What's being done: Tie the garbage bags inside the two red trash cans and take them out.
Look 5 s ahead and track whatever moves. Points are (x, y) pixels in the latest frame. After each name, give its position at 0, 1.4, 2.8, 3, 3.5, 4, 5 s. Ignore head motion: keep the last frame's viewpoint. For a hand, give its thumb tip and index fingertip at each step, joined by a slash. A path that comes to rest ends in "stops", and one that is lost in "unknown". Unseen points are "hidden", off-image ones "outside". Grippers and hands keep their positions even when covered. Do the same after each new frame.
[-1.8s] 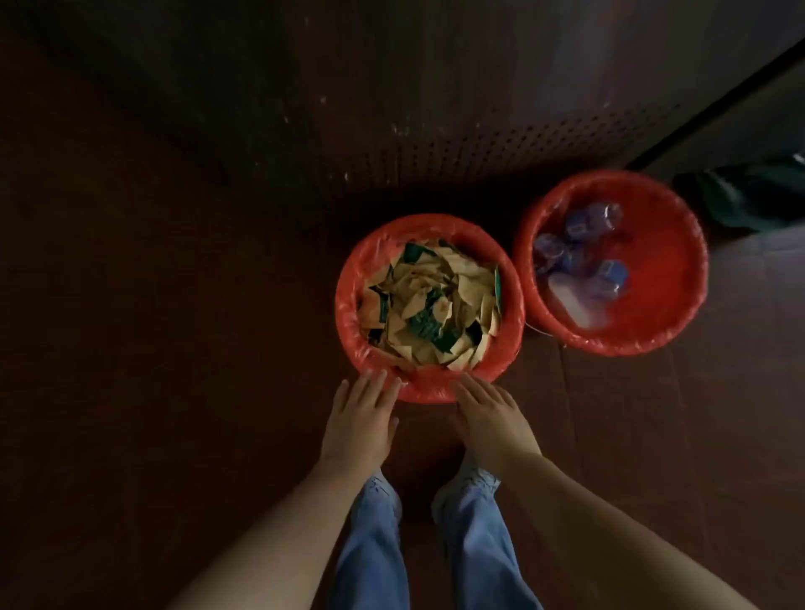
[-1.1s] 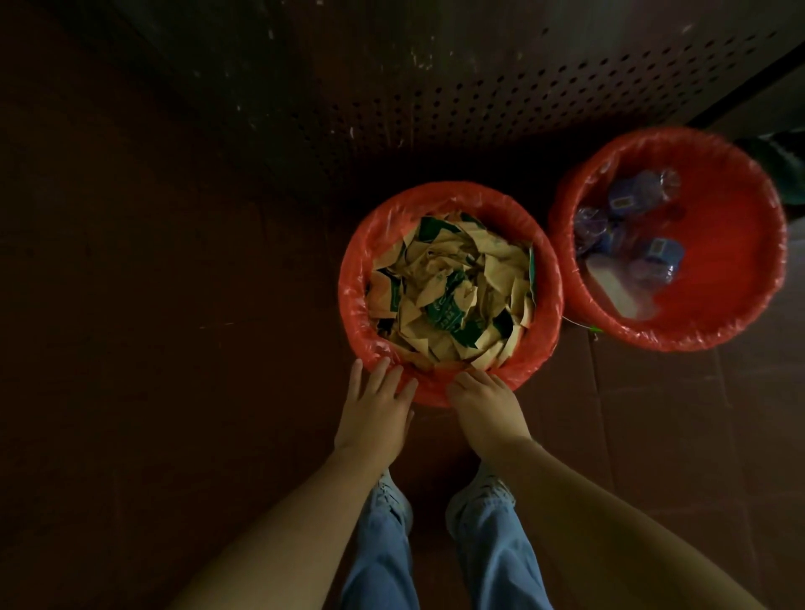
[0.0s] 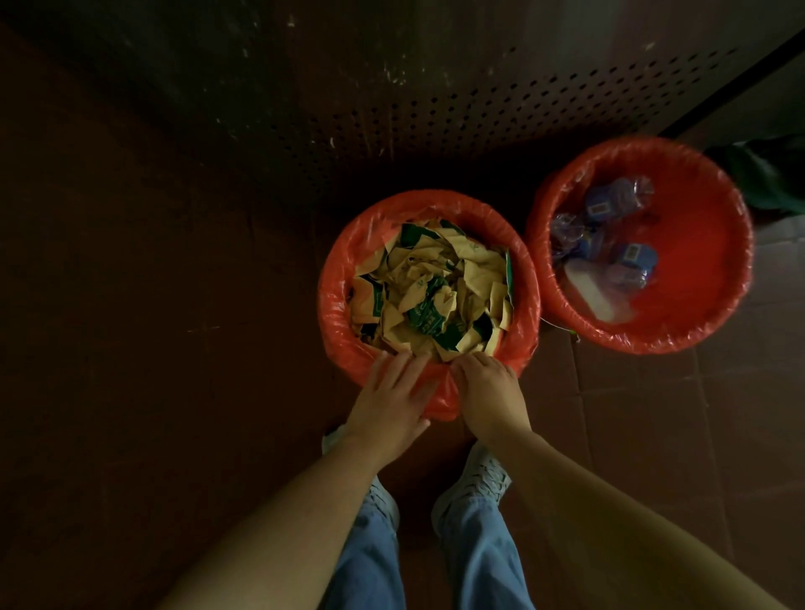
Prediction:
red garbage bag of cardboard scraps: (429, 302) (428, 297) (431, 298) (429, 298) (430, 300) (431, 312) (394, 310)
left hand: (425, 420)/(429, 374) (432, 402)/(440, 393) (324, 296)/(325, 299) (353, 296)/(362, 299) (343, 269)/(333, 251) (333, 274)/(326, 277) (310, 283)/(298, 291)
right hand: (455, 367)/(451, 362) (499, 363)/(502, 366) (451, 297)/(453, 330) (455, 296)/(451, 329) (432, 314)/(436, 340) (449, 319)/(440, 336) (427, 288)/(425, 309)

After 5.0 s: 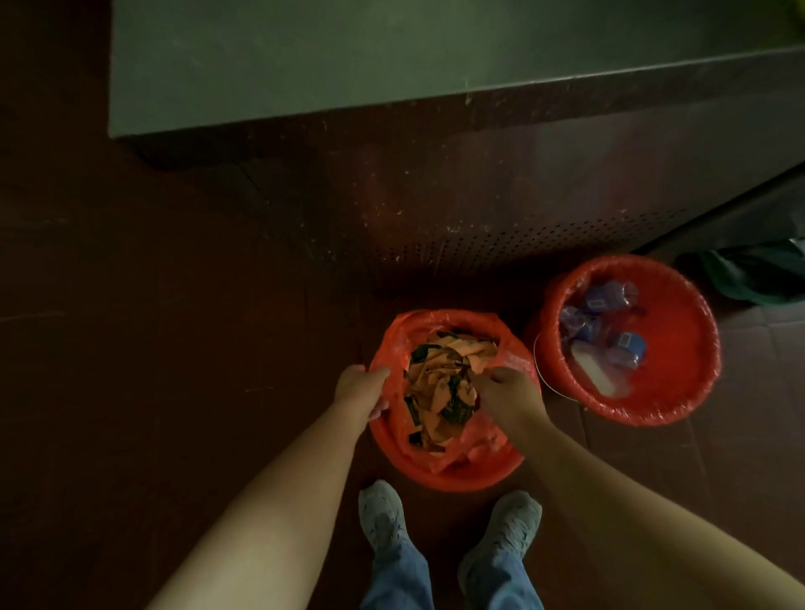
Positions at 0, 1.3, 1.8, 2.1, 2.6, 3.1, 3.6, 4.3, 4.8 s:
red garbage bag of cardboard scraps: (447, 387) (445, 375) (434, 371) stops
left hand: (385, 365)/(369, 369) (455, 397)/(468, 389) (476, 393)/(469, 395) (461, 389)/(448, 388) (386, 349)/(369, 354) (368, 351)/(364, 357) (400, 358)/(409, 356) (453, 384)/(448, 389) (415, 380)/(407, 382)
right hand: (476, 375)/(475, 391) (501, 412)/(481, 378) (461, 405)/(441, 350) (458, 394)/(446, 382) (515, 355)/(518, 377) (534, 380)/(528, 373) (524, 343)/(521, 345) (461, 399)/(435, 387) (454, 374)/(456, 374)

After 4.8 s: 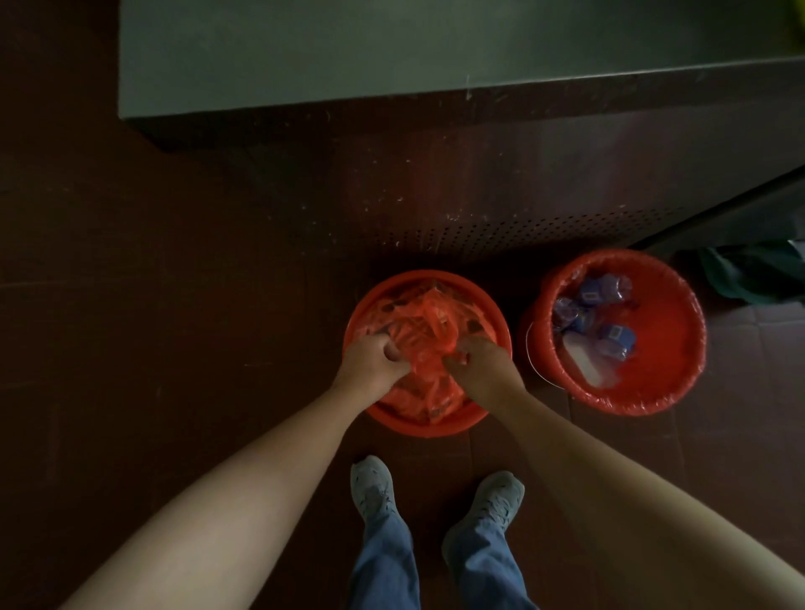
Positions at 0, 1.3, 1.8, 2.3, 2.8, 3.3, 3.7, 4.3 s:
red garbage bag of plastic bottles: (619, 332) (619, 332) (619, 332) (619, 332) (619, 332) (619, 332) (623, 341) (638, 371)
left hand: (408, 362)/(400, 364) (373, 345)/(369, 339) (441, 363)/(438, 356) (517, 353)/(507, 321) (661, 387)/(653, 383) (625, 419)/(622, 393) (610, 416)/(608, 414) (643, 453)/(641, 406)
right hand: (446, 359)/(448, 359) (522, 361)/(517, 367) (481, 370)/(468, 362) (602, 387)/(589, 379) (744, 412)/(721, 399) (664, 413)/(646, 392) (651, 422)/(637, 421) (665, 396)/(658, 401)

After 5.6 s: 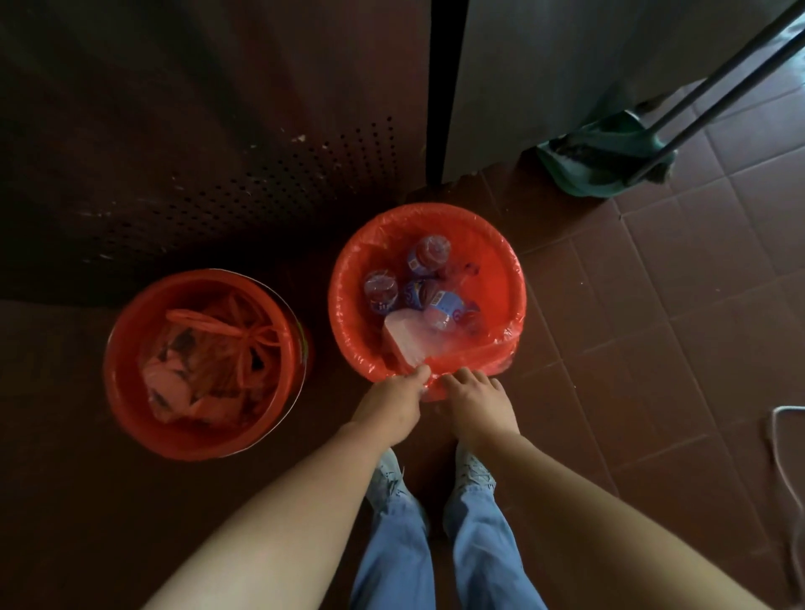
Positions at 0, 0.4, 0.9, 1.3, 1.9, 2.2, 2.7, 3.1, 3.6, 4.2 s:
red garbage bag of plastic bottles: (428, 299) (434, 314) (433, 319) (432, 314) (434, 315) (428, 314) (417, 320) (423, 322) (424, 328) (409, 322)
left hand: (422, 390)/(429, 379) (434, 393)/(436, 387) (430, 402)/(430, 387) (391, 362)/(405, 339) (416, 381)/(432, 353) (388, 385)/(405, 341) (355, 368)/(362, 329) (345, 322)/(337, 312) (377, 314)/(384, 315) (344, 279)/(326, 278)
right hand: (438, 403)/(438, 377) (451, 405)/(445, 402) (445, 380)/(446, 388) (479, 342)/(492, 360) (496, 317)/(496, 328) (473, 303)/(463, 312) (446, 320)/(461, 334) (459, 294)/(475, 293) (446, 302)/(440, 303) (449, 338)/(461, 334)

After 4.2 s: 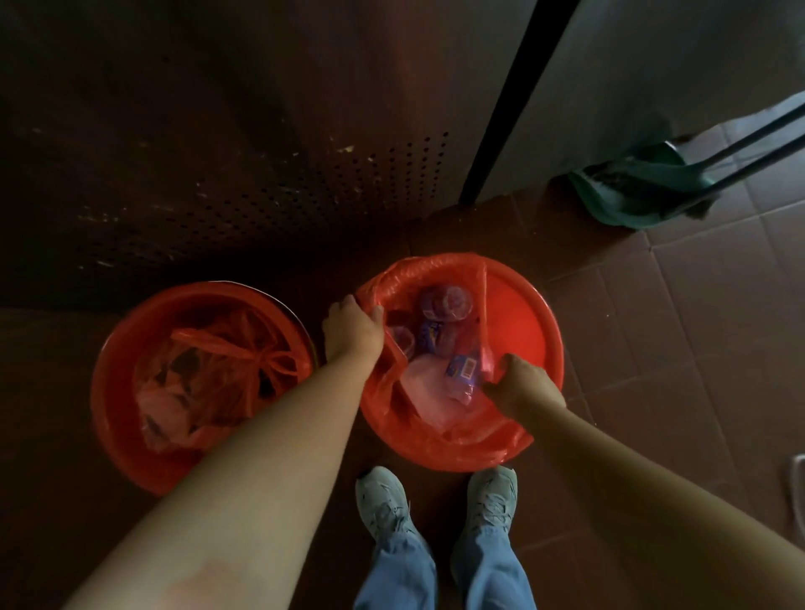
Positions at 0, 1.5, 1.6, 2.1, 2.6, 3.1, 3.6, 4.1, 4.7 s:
red garbage bag of plastic bottles: (440, 356) (463, 365) (470, 365) (472, 373) (467, 375) (468, 371) (475, 373) (472, 389) (475, 396)
left hand: (374, 306)/(352, 303) (428, 352)/(436, 353) (424, 356)/(443, 348) (460, 373)/(465, 370) (464, 382)/(465, 380) (388, 346)/(373, 359) (345, 329)/(345, 351) (409, 339)/(428, 342) (453, 406)/(453, 392)
right hand: (487, 379)/(499, 374) (513, 356)/(513, 376) (514, 352)/(509, 369) (492, 376)/(454, 355) (478, 386)/(444, 371) (514, 355)/(528, 373) (598, 334)/(594, 357) (506, 343)/(493, 354) (486, 389)/(461, 378)

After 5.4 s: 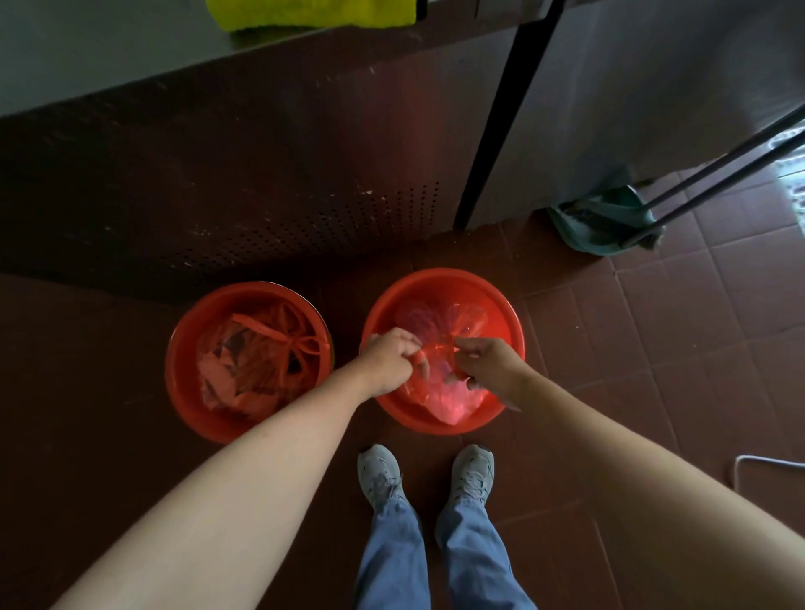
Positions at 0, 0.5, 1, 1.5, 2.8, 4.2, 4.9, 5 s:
red garbage bag of cardboard scraps: (254, 360) (254, 360) (254, 360) (254, 360) (254, 360) (219, 379) (250, 369) (258, 366)
red garbage bag of plastic bottles: (441, 360) (440, 362) (438, 363) (444, 359) (458, 373) (48, 536) (176, 551) (199, 543)
left hand: (402, 368)/(427, 373) (424, 368)/(430, 361) (417, 366)/(415, 366) (392, 342)/(383, 341) (430, 338)/(452, 330) outside (82, 327)/(125, 317) (110, 321)/(148, 309)
right hand: (457, 358)/(449, 343) (446, 362)/(435, 337) (423, 376)/(429, 368) (505, 341)/(495, 353) (448, 308)/(447, 325) (137, 428)/(106, 438) outside outside/(227, 609)

